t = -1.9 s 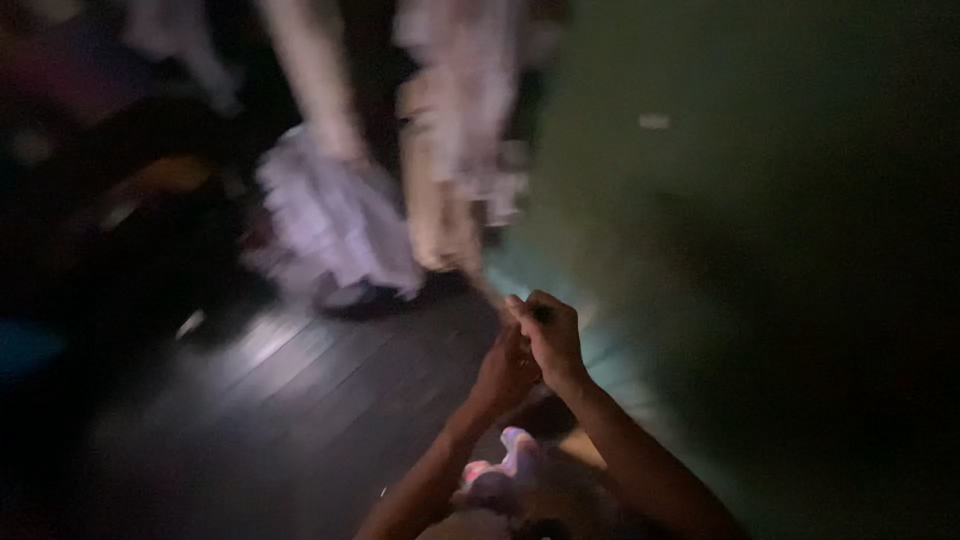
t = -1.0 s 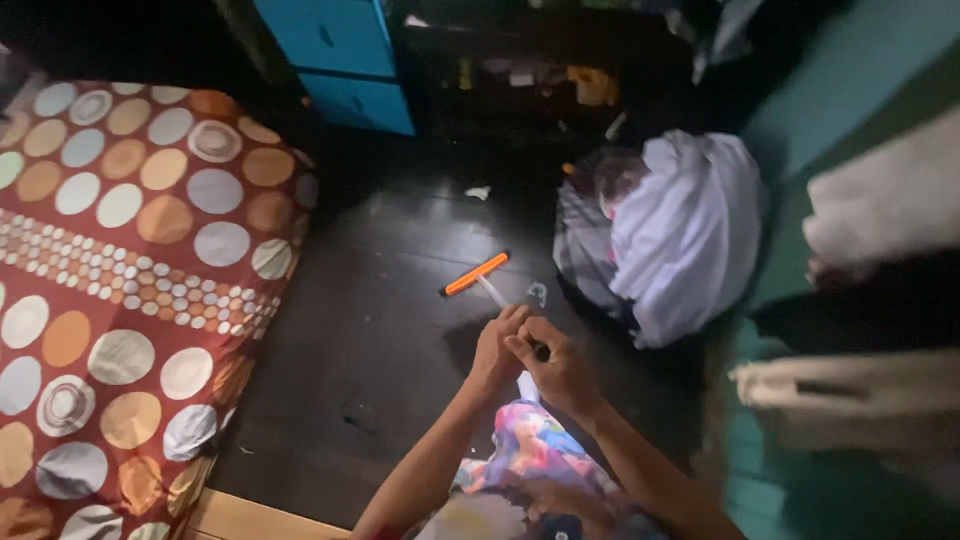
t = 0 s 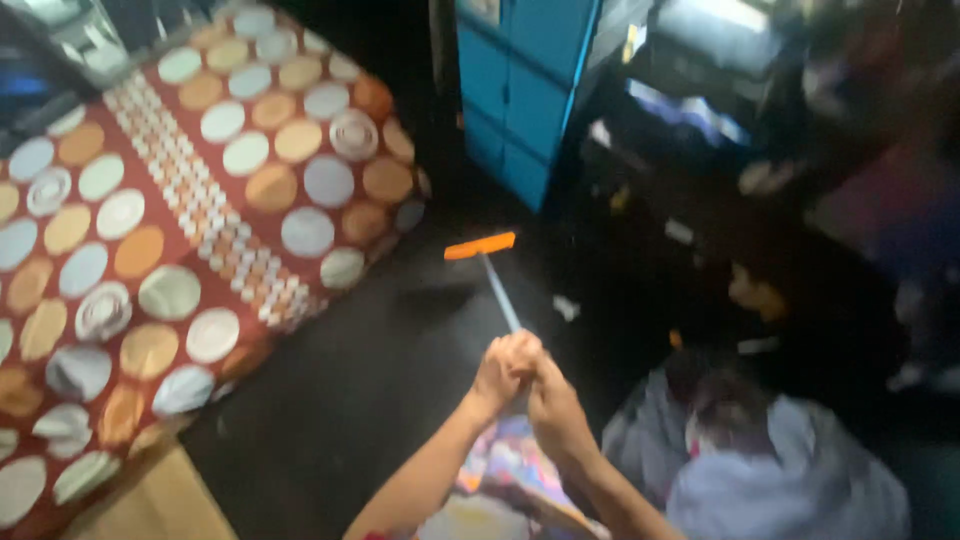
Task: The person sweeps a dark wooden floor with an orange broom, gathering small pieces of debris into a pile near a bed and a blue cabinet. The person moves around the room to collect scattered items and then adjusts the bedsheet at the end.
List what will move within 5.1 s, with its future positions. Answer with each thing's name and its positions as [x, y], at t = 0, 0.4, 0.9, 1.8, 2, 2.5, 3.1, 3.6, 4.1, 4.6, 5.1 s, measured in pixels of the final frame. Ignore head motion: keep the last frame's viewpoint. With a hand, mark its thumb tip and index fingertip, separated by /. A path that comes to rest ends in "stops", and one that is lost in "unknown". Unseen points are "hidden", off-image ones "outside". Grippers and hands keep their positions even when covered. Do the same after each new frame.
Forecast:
orange broom with grey handle: [499, 293] [496, 195] [497, 135] [419, 7] [415, 19] [397, 40] outside [362, 5] outside outside outside
left hand: [535, 360]/[537, 351] [535, 252]/[533, 250] [536, 176]/[534, 160] [445, 47]/[443, 34] [434, 51]/[436, 45] [358, 52]/[357, 52] [342, 71]/[342, 74] [341, 29]/[344, 35] [342, 53]/[343, 54] [341, 68]/[345, 70] [336, 48]/[339, 49]
right hand: [539, 388]/[510, 373] [528, 253]/[529, 260] [555, 147]/[551, 151] [458, 24]/[457, 20] [447, 32]/[446, 31] [432, 67]/[433, 71] [374, 3]/[375, 9] [397, 30]/[395, 29] [418, 6]/[419, 8] [356, 3]/[355, 8] [426, 4]/[430, 5]

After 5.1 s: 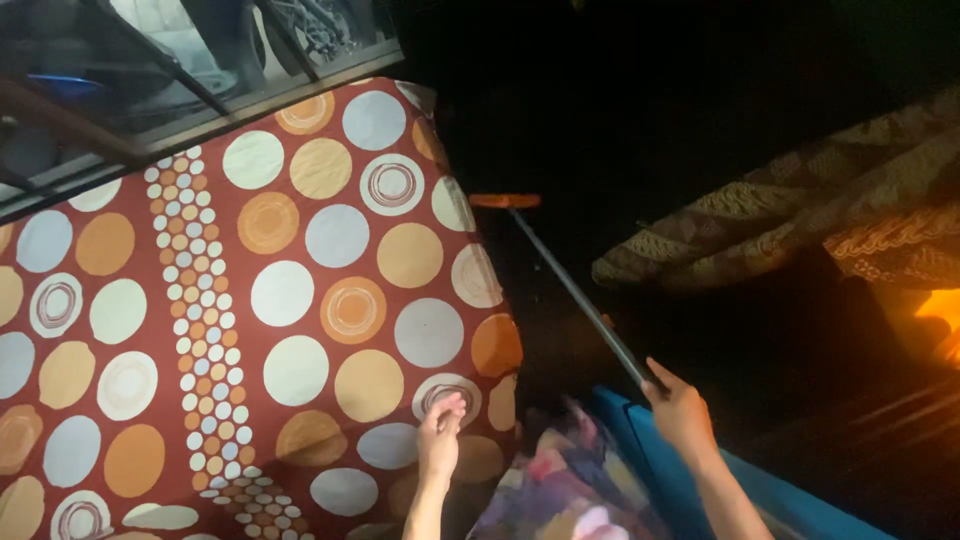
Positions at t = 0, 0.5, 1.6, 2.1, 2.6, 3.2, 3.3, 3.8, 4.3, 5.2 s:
orange broom with grey handle: [567, 280] [491, 167] [590, 229] [613, 437] [617, 377] [584, 525] [583, 482] [616, 302] [627, 363] [547, 477]
left hand: [456, 409]/[461, 397] [452, 434]/[452, 426] [453, 416]/[456, 404] [417, 458]/[425, 444] [418, 475]/[426, 460] [418, 478]/[429, 464] [415, 481]/[423, 466] [373, 499]/[380, 482] [392, 487]/[402, 471] [559, 519]/[575, 517]
right hand: [646, 384]/[650, 361] [511, 220]/[509, 226] [606, 314]/[607, 294] outside [608, 478]/[617, 461] outside outside [621, 383]/[629, 367] [642, 467]/[646, 450] outside

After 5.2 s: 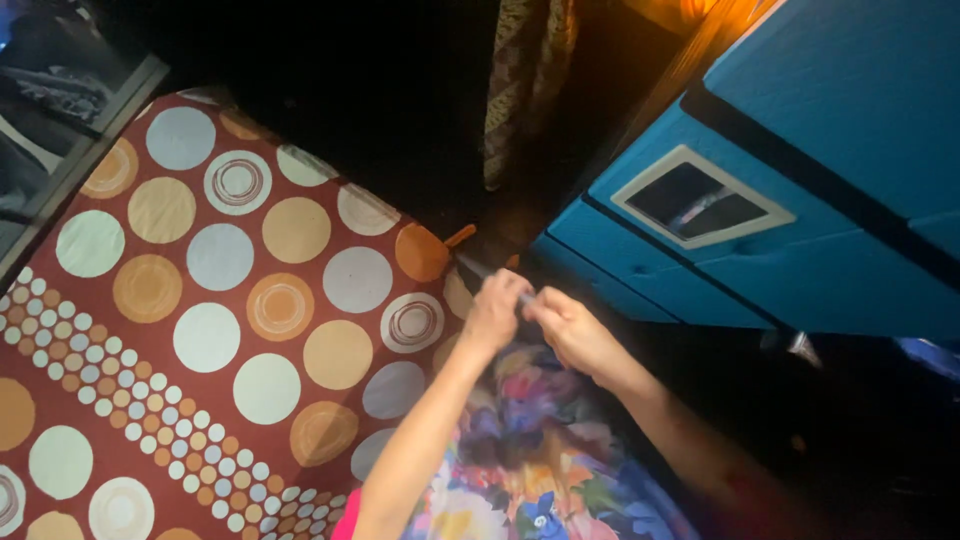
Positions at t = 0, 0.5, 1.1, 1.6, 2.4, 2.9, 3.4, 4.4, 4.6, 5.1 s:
orange broom with grey handle: [487, 273] [495, 229] [536, 170] [482, 156] [499, 157] [522, 172] [481, 252] [588, 351] [632, 381] [636, 399]
left hand: [523, 305]/[531, 294] [505, 252]/[508, 253] [528, 206]/[528, 208] [491, 175]/[502, 178] [494, 166]/[506, 172] [518, 206]/[520, 208] [488, 291]/[503, 292] [684, 442]/[682, 431] [736, 485]/[748, 480] [754, 496]/[759, 490]
right hand: [532, 308]/[526, 318] [469, 240]/[477, 239] [521, 190]/[529, 189] [462, 181]/[474, 196] [474, 188]/[491, 199] [505, 193]/[513, 191] [463, 278]/[467, 280] [577, 358]/[581, 365] [606, 375]/[607, 380] [610, 381]/[613, 388]

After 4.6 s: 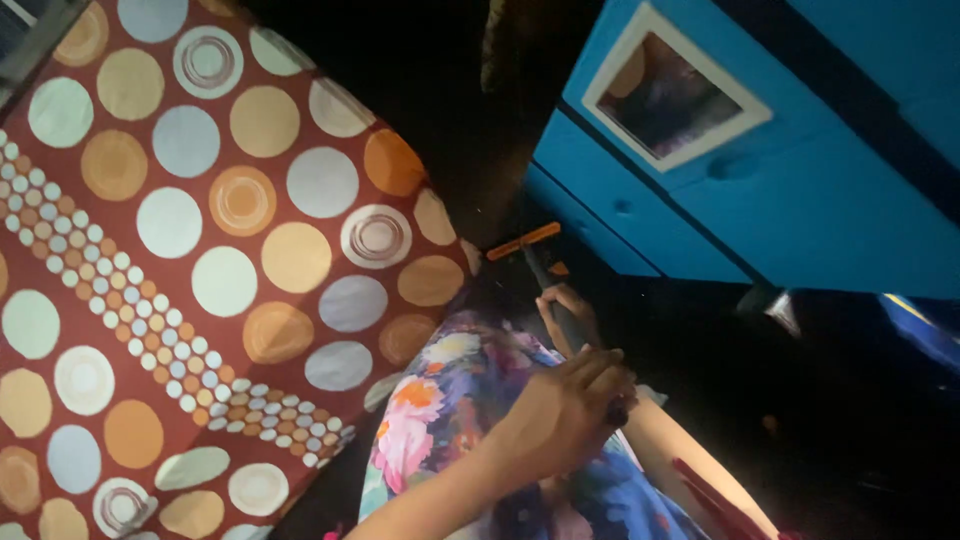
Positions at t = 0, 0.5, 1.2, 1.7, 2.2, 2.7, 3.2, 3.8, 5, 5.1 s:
orange broom with grey handle: [552, 297] [569, 327] [641, 493] [578, 501] [568, 475] outside [689, 539] outside outside [755, 538]
small orange block: [558, 268] [558, 268] [581, 309] [571, 344] [562, 371] stops
left hand: [617, 405]/[628, 400] [654, 431]/[661, 425] outside outside outside outside outside outside outside outside
right hand: [541, 298]/[543, 305] [558, 314]/[560, 322] [611, 449]/[620, 452] [555, 481]/[560, 482] [538, 457]/[547, 450] outside [646, 526]/[649, 529] [716, 521]/[727, 529] [686, 493]/[691, 496] [685, 475]/[688, 482]

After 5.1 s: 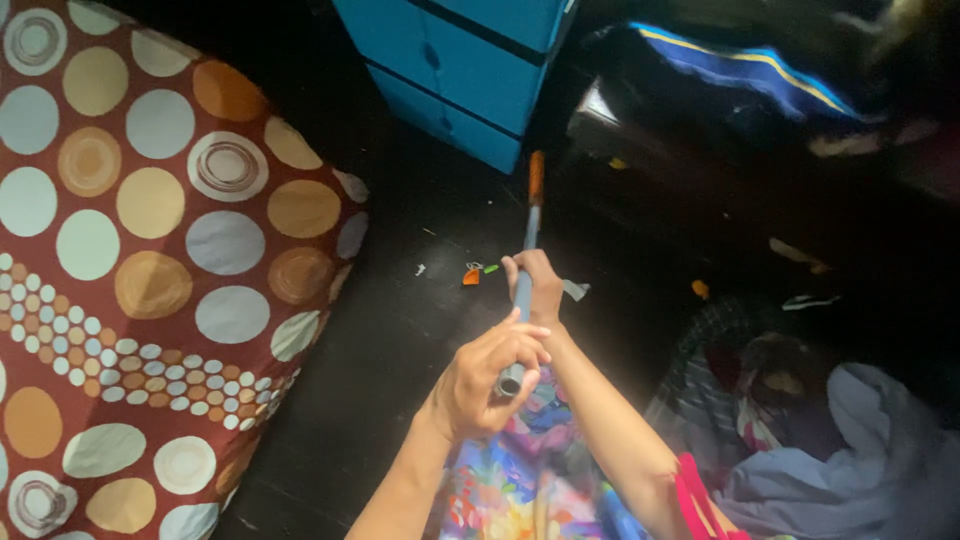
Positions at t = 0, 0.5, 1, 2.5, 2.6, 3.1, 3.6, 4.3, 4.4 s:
orange broom with grey handle: [528, 252] [513, 212] [509, 264] [565, 289] [570, 276] [563, 237] [538, 331] [560, 380] [547, 368]
small orange block: [471, 278] [471, 278] [471, 278] [471, 278] [471, 278] [471, 278] [471, 278] [473, 305] [475, 308]
small green plastic piece: [490, 268] [490, 268] [490, 268] [490, 268] [490, 268] [490, 268] [490, 268] [499, 296] [500, 301]
left hand: [533, 371]/[533, 373] [380, 320]/[377, 297] [296, 376]/[287, 357] [382, 319]/[382, 300] [386, 319]/[387, 301] [372, 338]/[376, 321] [398, 321]/[400, 304] [395, 377]/[394, 361] [395, 398]/[394, 383]
right hand: [507, 260]/[513, 268] [499, 224]/[503, 222] [516, 281]/[509, 264] [575, 326]/[576, 304] [572, 301]/[573, 284] [561, 244]/[561, 233] [546, 362]/[547, 335] [566, 405]/[569, 380] [547, 387]/[542, 368]

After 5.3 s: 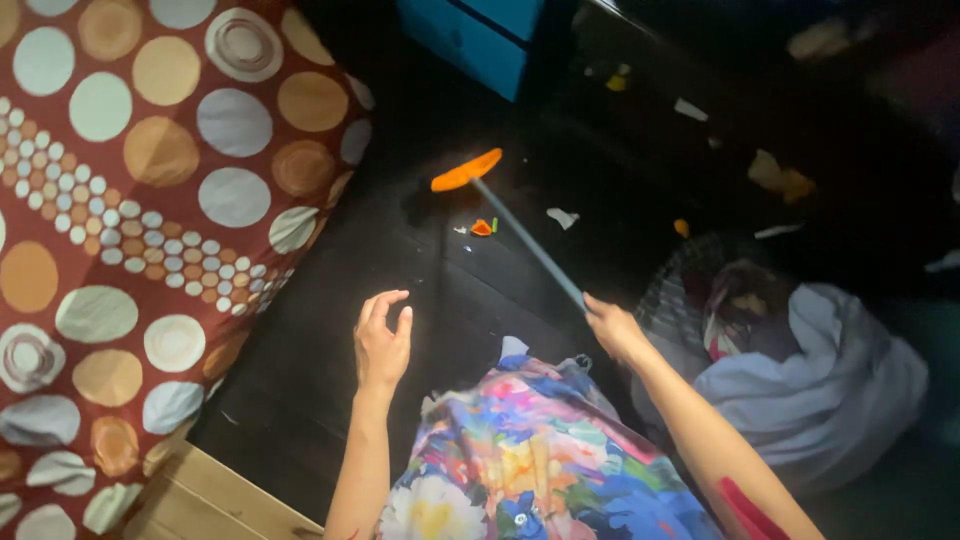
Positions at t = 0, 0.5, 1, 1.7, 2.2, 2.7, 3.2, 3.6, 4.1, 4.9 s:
orange broom with grey handle: [540, 255] [538, 335] [554, 304] [574, 271] [589, 276] [614, 277] [607, 294] [565, 326] [623, 328] [583, 379]
small orange block: [480, 228] [479, 244] [472, 287] stops
white paper scrap: [562, 218] [562, 218] [562, 218] [562, 218] [562, 218] [562, 218] [562, 218] [574, 230] [573, 258] [573, 258]
left hand: [406, 311]/[406, 296] [382, 372]/[386, 357] [417, 396]/[424, 386] [474, 357]/[478, 349] [511, 320]/[516, 312] [505, 323]/[508, 316] [503, 326]/[507, 319] [502, 345]/[508, 335] [441, 373]/[448, 360] [430, 386]/[438, 371]
right hand: [585, 317]/[580, 297] [550, 399]/[555, 378] [555, 386]/[559, 366] [554, 354]/[565, 339] [561, 367]/[573, 355] [595, 310]/[608, 300] [579, 326]/[593, 318] [541, 398]/[552, 382] [604, 388]/[613, 372] [580, 452]/[587, 433]

